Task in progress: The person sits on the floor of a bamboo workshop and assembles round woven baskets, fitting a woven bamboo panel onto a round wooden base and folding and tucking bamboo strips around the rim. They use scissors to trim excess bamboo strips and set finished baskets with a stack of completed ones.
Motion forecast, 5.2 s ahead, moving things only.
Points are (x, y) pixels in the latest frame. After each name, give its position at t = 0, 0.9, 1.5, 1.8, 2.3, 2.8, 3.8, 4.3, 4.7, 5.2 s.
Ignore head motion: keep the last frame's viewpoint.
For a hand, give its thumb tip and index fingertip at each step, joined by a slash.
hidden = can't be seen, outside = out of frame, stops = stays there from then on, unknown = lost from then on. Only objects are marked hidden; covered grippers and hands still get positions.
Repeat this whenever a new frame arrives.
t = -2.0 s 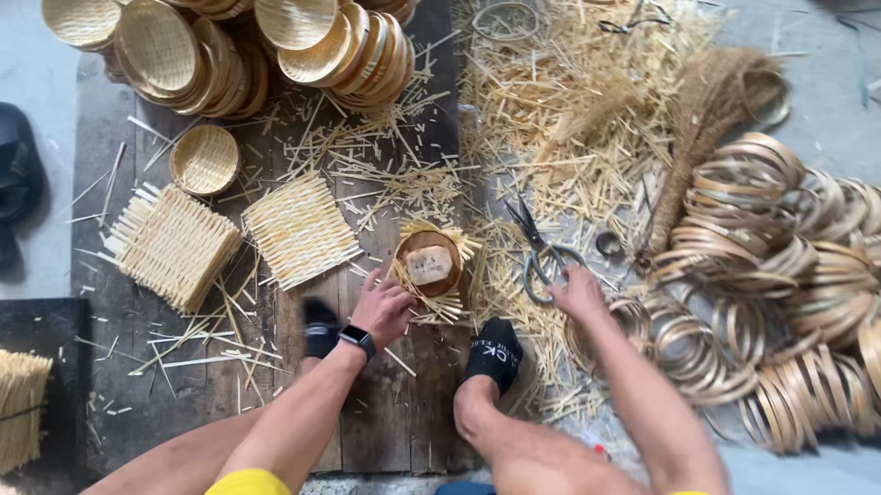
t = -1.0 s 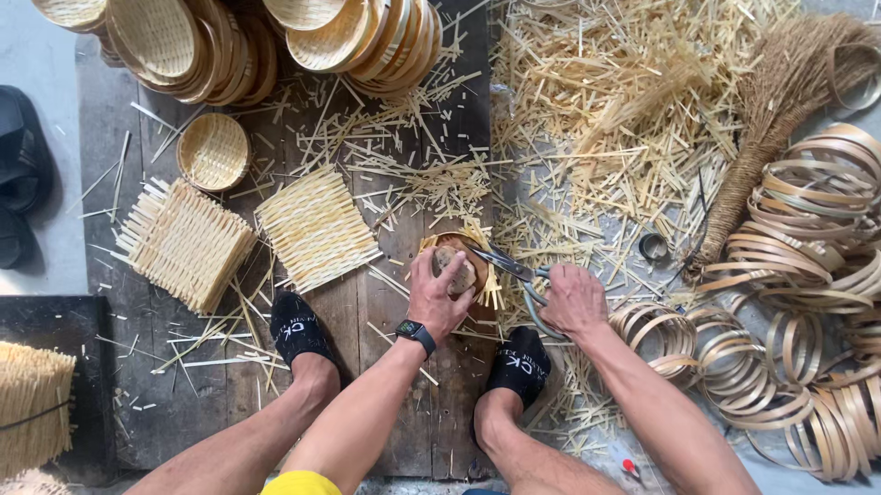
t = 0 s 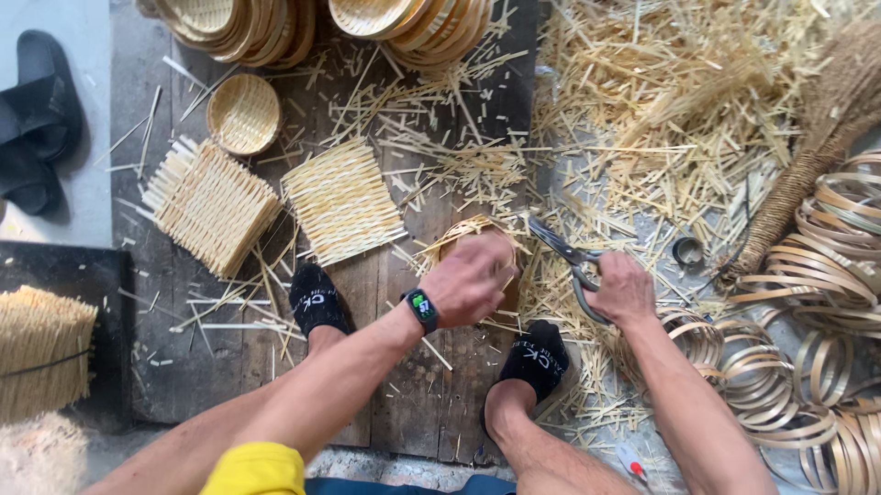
large metal scissors: (571, 257) (540, 253) (537, 250) (543, 258) (537, 251) (551, 265) (605, 246) stops
round wooden mold with handle: (479, 256) (477, 243) (486, 252) (481, 253) (487, 258) (483, 261) (489, 284) (482, 282) (484, 294) (515, 302)
small round woven basket: (472, 250) (474, 240) (484, 249) (479, 251) (486, 255) (483, 260) (501, 274) (480, 284) (475, 282) (434, 274)
left hand: (494, 291)/(509, 277) (483, 265)/(469, 221) (496, 280)/(495, 237) (491, 282)/(507, 250) (498, 282)/(492, 232) (468, 285)/(497, 251) (488, 249)/(491, 242) (455, 281)/(463, 284) (467, 282)/(465, 269) (430, 218)/(431, 232)
right hand: (579, 276)/(603, 272) (562, 265)/(578, 266) (565, 270)/(583, 262) (562, 270)/(582, 267) (557, 267)/(580, 263) (572, 273)/(584, 267) (518, 277)/(516, 272) (511, 291)/(508, 302) (510, 296)/(508, 294) (543, 307)/(513, 296)

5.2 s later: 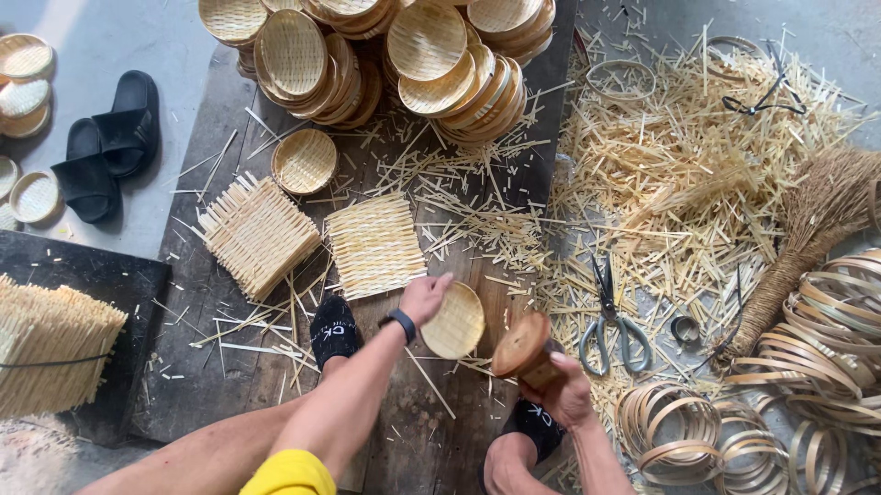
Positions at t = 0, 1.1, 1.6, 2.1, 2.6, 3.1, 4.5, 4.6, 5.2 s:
round wooden mold with handle: (526, 352) (481, 312) hidden hidden hidden hidden hidden hidden hidden
woven bamboo panel: (376, 245) (371, 235) (483, 312) stops
bamboo rim ring: hidden hidden hidden hidden (692, 458) (759, 446) (524, 326) (520, 352) (513, 337)
left hand: (455, 267)/(453, 281) (368, 271)/(373, 257) (470, 356)/(485, 340) (449, 303)/(441, 301) (450, 284)/(421, 262) (508, 295)/(500, 277) (491, 273)/(498, 293) (498, 288)/(497, 305) (483, 275)/(482, 285)
right hand: (553, 358)/(525, 346) (503, 333)/(499, 325) (527, 321)/(526, 316) (522, 323)/(530, 315) (700, 452)/(704, 463) (708, 421)/(704, 434) (592, 333)/(568, 335) (589, 333)/(568, 345) (565, 337)/(557, 330)

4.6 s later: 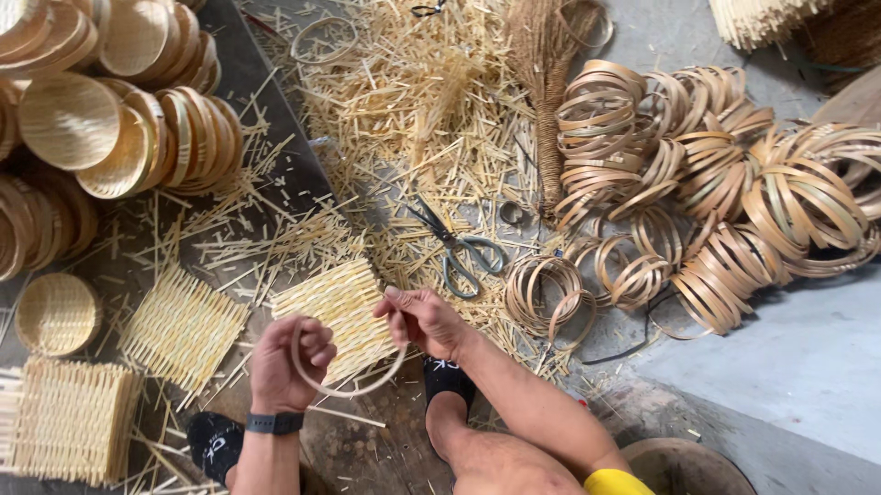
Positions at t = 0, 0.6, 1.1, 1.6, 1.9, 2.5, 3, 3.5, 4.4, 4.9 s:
large metal scissors: (453, 245) (453, 245) (453, 245) (453, 245) (453, 245) (453, 245) (453, 245) (453, 245) (452, 249) (427, 304)
bamboo rim ring: (348, 352) (332, 345) (333, 328) (334, 327) (334, 326) (334, 330) (342, 317) (340, 319) hidden hidden
left hand: (295, 311)/(300, 328) (266, 313)/(274, 321) (294, 335)/(291, 332) (296, 333)/(290, 332) (299, 332)/(289, 332) (300, 331)/(291, 328) (327, 283)/(331, 283) (327, 274)/(327, 280) (358, 318)/(320, 296) (357, 336)/(319, 309)
right hand: (392, 292)/(383, 315) (370, 313)/(369, 309) (360, 306)/(363, 296) (363, 305)/(365, 297) (359, 305)/(362, 296) (356, 301)/(361, 296) (345, 355)/(354, 377) (352, 291)/(364, 300) (459, 286)/(468, 265) (392, 334)/(406, 344)

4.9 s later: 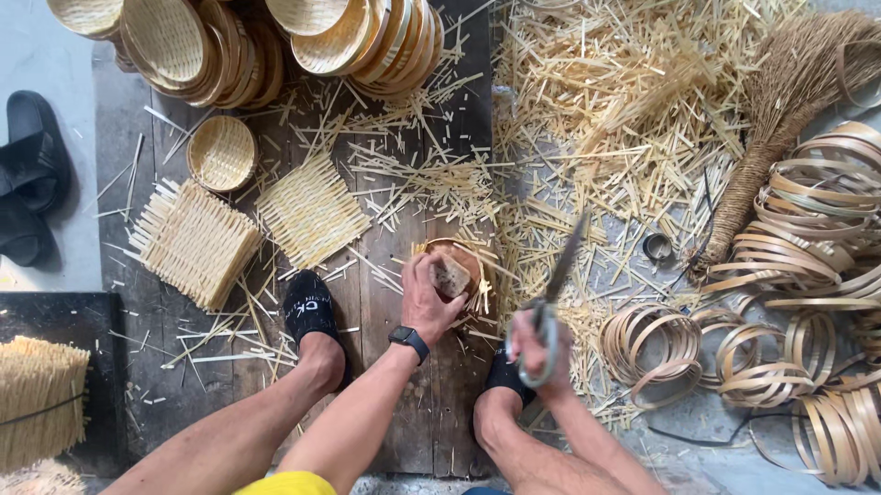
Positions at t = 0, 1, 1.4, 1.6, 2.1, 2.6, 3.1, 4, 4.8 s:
large metal scissors: (546, 302) (514, 274) (514, 270) (524, 273) (510, 263) (513, 266) (521, 270) (560, 246) (565, 249)
round wooden mold with handle: (452, 272) (458, 278) (454, 278) (450, 273) (453, 278) (446, 269) (446, 272) (456, 276) (468, 302)
woven bamboo panel: (452, 275) (456, 280) (449, 275) (446, 273) (451, 275) (442, 265) (445, 272) (455, 276) (469, 304)
left hand: (462, 297)/(443, 256) (458, 304)/(450, 255) (458, 298)/(457, 252) (458, 297)/(451, 256) (443, 299)/(467, 272) (452, 297)/(459, 268) (453, 291)/(441, 250) (464, 299)/(452, 256) (449, 267)/(449, 263)
right hand: (508, 317)/(514, 332) (537, 286)/(552, 280) (538, 284)/(549, 276) (540, 284)/(554, 278) (537, 279)/(550, 271) (541, 271)/(550, 269) (535, 280)/(550, 267) (556, 276)/(587, 265) (498, 285)/(496, 288)

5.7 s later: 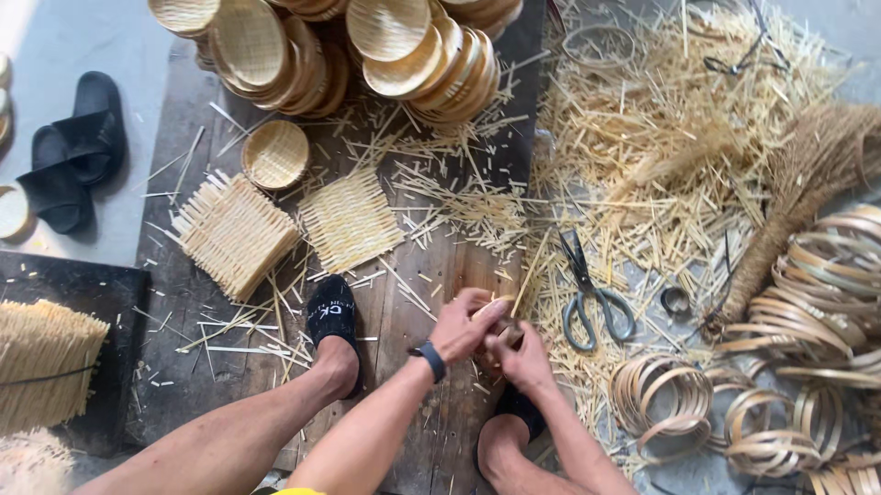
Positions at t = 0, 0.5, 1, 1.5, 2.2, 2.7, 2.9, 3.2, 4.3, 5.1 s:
round wooden mold with handle: (505, 331) (513, 324) (488, 317) (469, 309) hidden hidden hidden hidden hidden hidden
woven bamboo panel: (493, 311) (436, 268) outside hidden hidden hidden hidden hidden hidden hidden
woven bamboo panel: (350, 220) (350, 220) (350, 220) (350, 218) (473, 300) stops
bamboo rim ring: hidden hidden hidden hidden hidden hidden (677, 391) (681, 419) (510, 384) (500, 359)
left hand: (495, 311)/(489, 303) (419, 214)/(423, 226) (467, 287)/(471, 308) (364, 259)/(350, 227) (457, 335)/(453, 312) (431, 296)/(423, 286) (430, 286)/(407, 269) (417, 269)/(394, 252) (494, 272)/(489, 325) (489, 293)/(470, 312)
right hand: (490, 337)/(499, 330) (530, 341)/(523, 317) (520, 326)/(497, 308) (495, 320)/(488, 313) (494, 307)/(499, 298) (513, 304)/(527, 294) (669, 369)/(681, 373) (662, 424)/(675, 432) (504, 333)/(501, 321) (534, 315)/(547, 349)

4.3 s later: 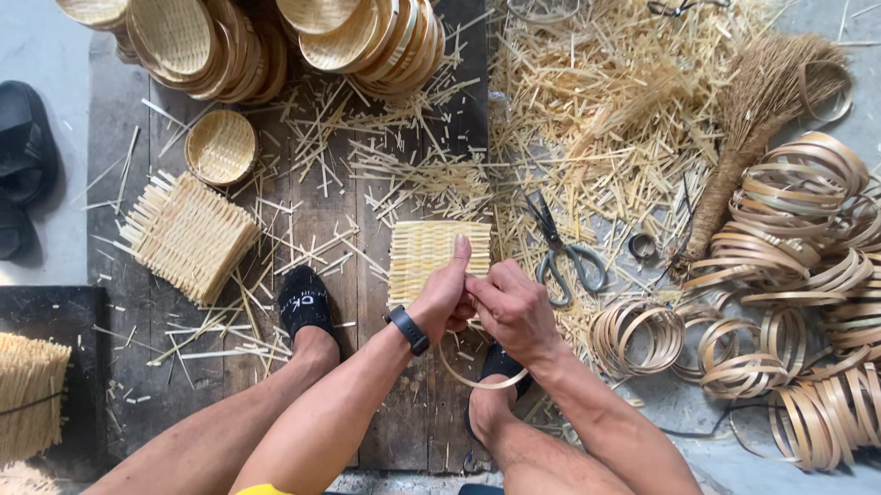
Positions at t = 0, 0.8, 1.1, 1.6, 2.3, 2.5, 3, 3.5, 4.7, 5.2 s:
woven bamboo panel: (435, 261) (435, 261) (435, 261) (435, 261) (435, 261) (435, 261) (435, 261) (446, 271) (447, 282) (441, 259)
bamboo rim ring: (485, 344) (472, 321) (454, 299) (439, 272) (437, 272) (436, 274) (436, 273) (444, 272) hidden hidden
left hand: (457, 236)/(459, 290) (455, 257)/(438, 279) (419, 236)/(421, 258) (403, 259)/(399, 252) (403, 262)/(397, 255) (402, 263)/(395, 257) (403, 260)/(395, 255) (443, 234)/(447, 231) (430, 302)/(436, 295) (459, 280)/(442, 238)
right hand: (474, 295)/(469, 284) (502, 273)/(517, 304) (506, 277)/(496, 286) (474, 264)/(479, 257) (471, 265)/(475, 260) (470, 265)/(474, 259) (469, 264)/(473, 259) (435, 300)/(433, 318) (592, 289)/(607, 277) (552, 290)/(564, 278)

